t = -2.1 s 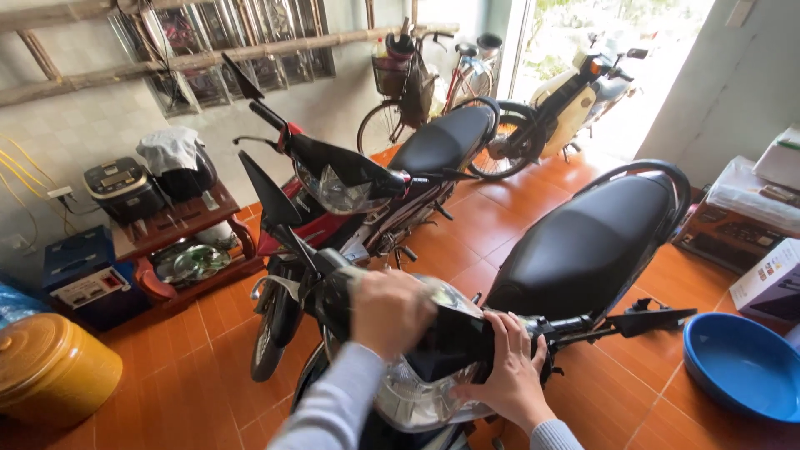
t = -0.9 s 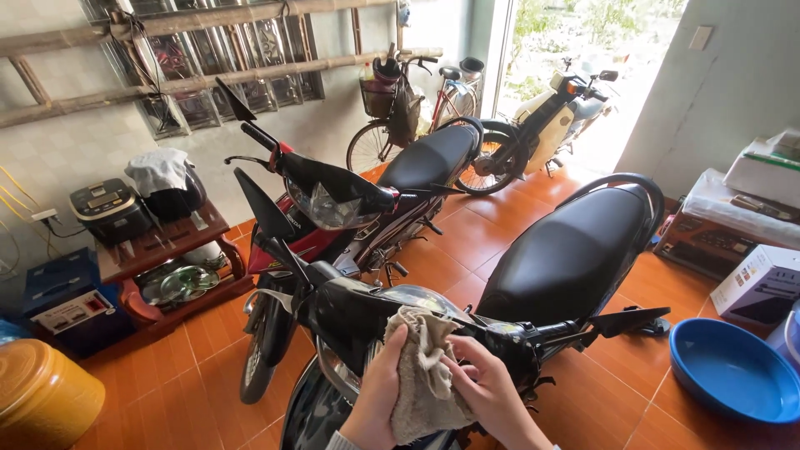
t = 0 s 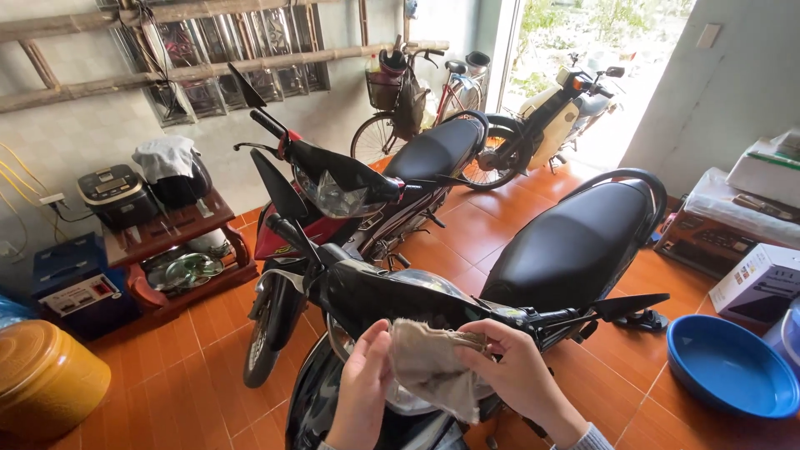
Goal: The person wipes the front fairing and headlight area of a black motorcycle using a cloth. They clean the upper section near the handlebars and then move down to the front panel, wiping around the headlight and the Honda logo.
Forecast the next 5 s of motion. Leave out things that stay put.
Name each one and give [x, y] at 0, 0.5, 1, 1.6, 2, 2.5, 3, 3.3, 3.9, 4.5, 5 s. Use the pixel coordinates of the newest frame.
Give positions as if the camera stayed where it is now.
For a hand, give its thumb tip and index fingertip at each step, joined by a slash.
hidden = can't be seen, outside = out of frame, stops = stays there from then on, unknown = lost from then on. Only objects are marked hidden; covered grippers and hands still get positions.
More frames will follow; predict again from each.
beige cleaning cloth: [435, 366] [443, 385] [449, 350] [466, 356] [478, 357] [469, 363] [450, 357] [442, 383] [452, 352] [421, 359] [439, 357]
left hand: [383, 336]/[388, 326] [438, 368]/[441, 331] [409, 422]/[422, 339] [443, 361]/[437, 334] [448, 360]/[449, 335] [434, 343]/[431, 337] [401, 323]/[394, 328] [397, 355]/[390, 352] [428, 344]/[433, 316] [414, 344]/[411, 301] [408, 326]/[400, 291]
right hand: [458, 351]/[454, 338] [452, 347]/[434, 339] [479, 286]/[469, 288] [479, 290]/[466, 290] [489, 296]/[476, 300] [523, 321]/[501, 321] [486, 320]/[491, 319] [490, 363]/[486, 360] [485, 277]/[469, 291] [454, 335]/[433, 331] [466, 325]/[447, 329]

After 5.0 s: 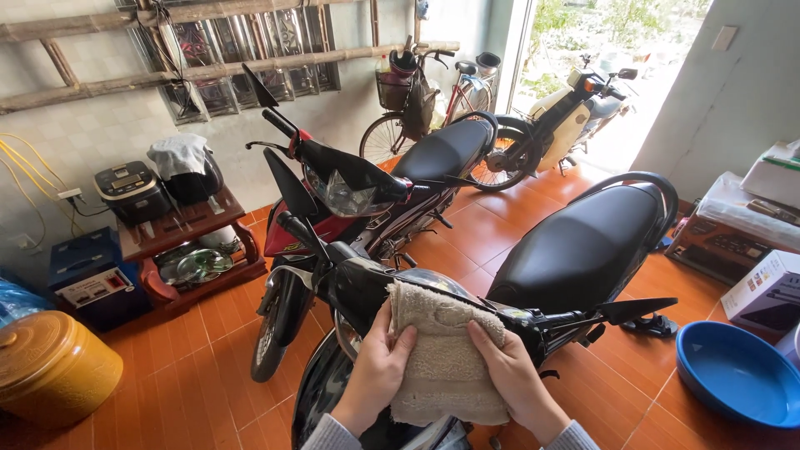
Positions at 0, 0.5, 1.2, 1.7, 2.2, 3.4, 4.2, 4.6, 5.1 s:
beige cleaning cloth: [445, 355] [447, 365] [446, 378] [447, 318] [452, 315] [570, 313] [521, 319] stops
left hand: [415, 324]/[408, 289] [399, 356]/[422, 338] [384, 369]/[414, 365] [426, 292]/[421, 267] [397, 295]/[393, 270] stops
right hand: [472, 324]/[453, 328] [468, 358]/[458, 352] [494, 366]/[468, 368] [471, 306]/[476, 286] [452, 344]/[452, 296] [577, 298]/[577, 296] [507, 328]/[509, 304] [503, 310]/[505, 287] [497, 313]/[506, 297]

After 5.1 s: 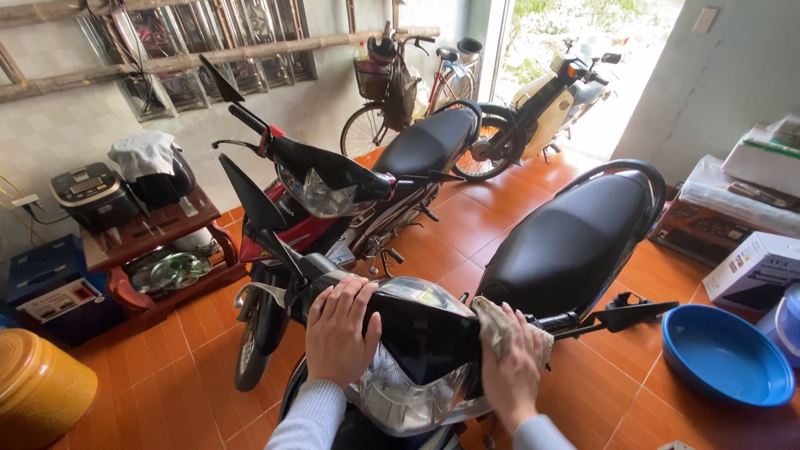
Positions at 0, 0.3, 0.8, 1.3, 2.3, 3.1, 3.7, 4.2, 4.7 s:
beige cleaning cloth: [506, 330] [506, 329] [513, 326] [483, 302] [509, 356] [480, 326] [414, 337] [427, 340] [407, 337]
left hand: [377, 314]/[375, 285] [376, 315]/[373, 287] [376, 313]/[374, 285] [375, 313]/[373, 285] [375, 314]/[372, 285] [375, 313]/[372, 284] [369, 312]/[372, 284] [451, 394]/[458, 324] [418, 360]/[431, 318]
right hand: [485, 327]/[494, 307] [492, 328]/[488, 300] [496, 326]/[503, 311] [483, 304]/[472, 308] [499, 372]/[492, 332] [466, 341]/[470, 306] [369, 390]/[384, 312] [450, 399]/[475, 310] [451, 399]/[476, 317]

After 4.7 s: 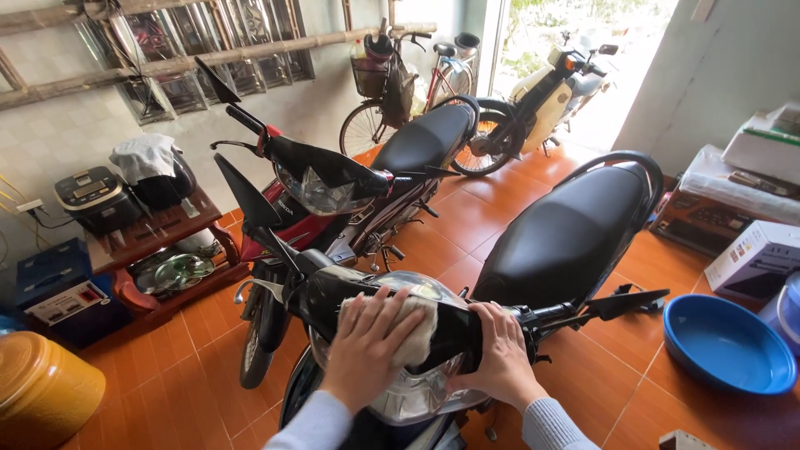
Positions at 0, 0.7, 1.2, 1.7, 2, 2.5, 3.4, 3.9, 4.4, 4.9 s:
beige cleaning cloth: [400, 328] [434, 359] [353, 336] [359, 313] [348, 305] [354, 342] [356, 268] [354, 279] [357, 295] [365, 319]
left hand: [412, 349]/[423, 308] [449, 366]/[473, 340] [364, 364]/[347, 314] [376, 332]/[351, 290] [367, 328]/[346, 286] [369, 364]/[340, 324] [378, 268]/[374, 274] [370, 287]/[355, 257] [373, 305]/[352, 271] [371, 339]/[360, 296]
right hand: [446, 388]/[469, 308] [448, 383]/[472, 308] [430, 391]/[452, 294] [416, 391]/[445, 294] [414, 390]/[446, 295] [414, 390]/[445, 296] [422, 390]/[449, 297] [420, 389]/[445, 298] [421, 395]/[448, 298] [422, 400]/[450, 299]

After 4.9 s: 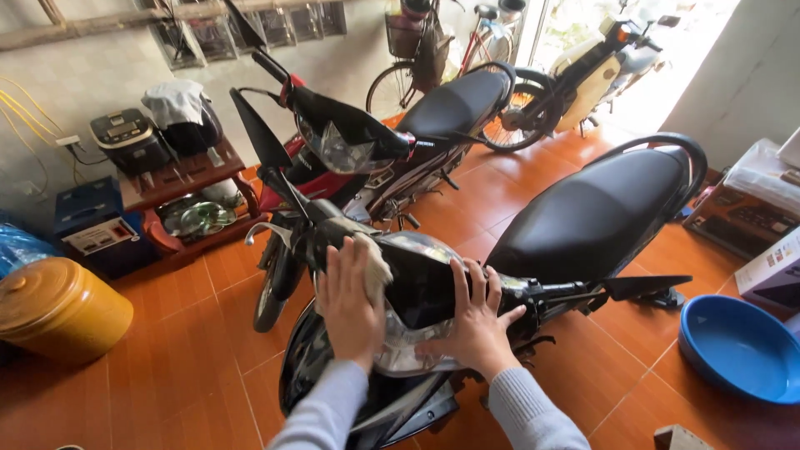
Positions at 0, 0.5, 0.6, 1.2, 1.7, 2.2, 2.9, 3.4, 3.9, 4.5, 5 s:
beige cleaning cloth: [368, 269] [412, 286] [390, 271] [256, 341] [325, 339] [299, 351] [320, 302] [288, 317] [298, 319] [295, 312] [312, 295]
left hand: [372, 290]/[364, 245] [421, 291]/[441, 264] [371, 281]/[399, 256] [242, 329]/[261, 333] [323, 364]/[336, 328] [309, 380]/[308, 335] [315, 314]/[327, 288] [280, 321]/[290, 301] [292, 317]/[288, 284] [290, 345]/[301, 311] [315, 311]/[329, 283]
right hand: [416, 353]/[455, 260] [417, 354]/[461, 263] [414, 353]/[457, 262] [422, 340]/[479, 301] [350, 383]/[370, 354] [341, 372]/[373, 354] [343, 371]/[372, 359] [335, 368]/[363, 350] [333, 369]/[360, 350] [335, 367]/[364, 353] [336, 370]/[366, 355]

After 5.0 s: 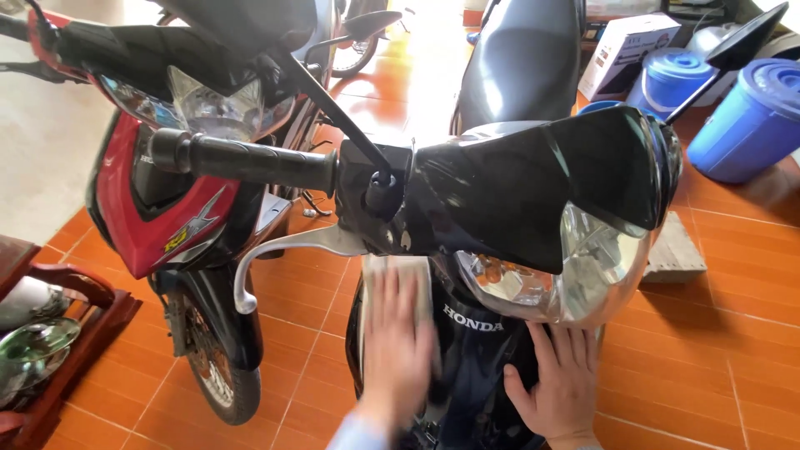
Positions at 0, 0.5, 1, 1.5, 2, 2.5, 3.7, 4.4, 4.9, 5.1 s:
beige cleaning cloth: [399, 300] [414, 277] [395, 277] [387, 279] [401, 325] [398, 395] [372, 294] [386, 365] [439, 413] [506, 360]
left hand: [424, 316]/[408, 268] [437, 294]/[435, 263] [409, 286]/[389, 253] [414, 312]/[399, 268] [428, 365]/[414, 315] [432, 435]/[414, 389] [395, 318]/[382, 277] [415, 397]/[399, 353] outside/[466, 414] [537, 412]/[560, 363]
right hand: [508, 364]/[529, 316] [507, 363]/[528, 316] [507, 361]/[527, 314] [505, 360]/[523, 314] [504, 360]/[522, 313] [502, 360]/[522, 310] [508, 362]/[536, 321] [506, 364]/[536, 323] [518, 368]/[539, 326] [586, 400]/[608, 369]

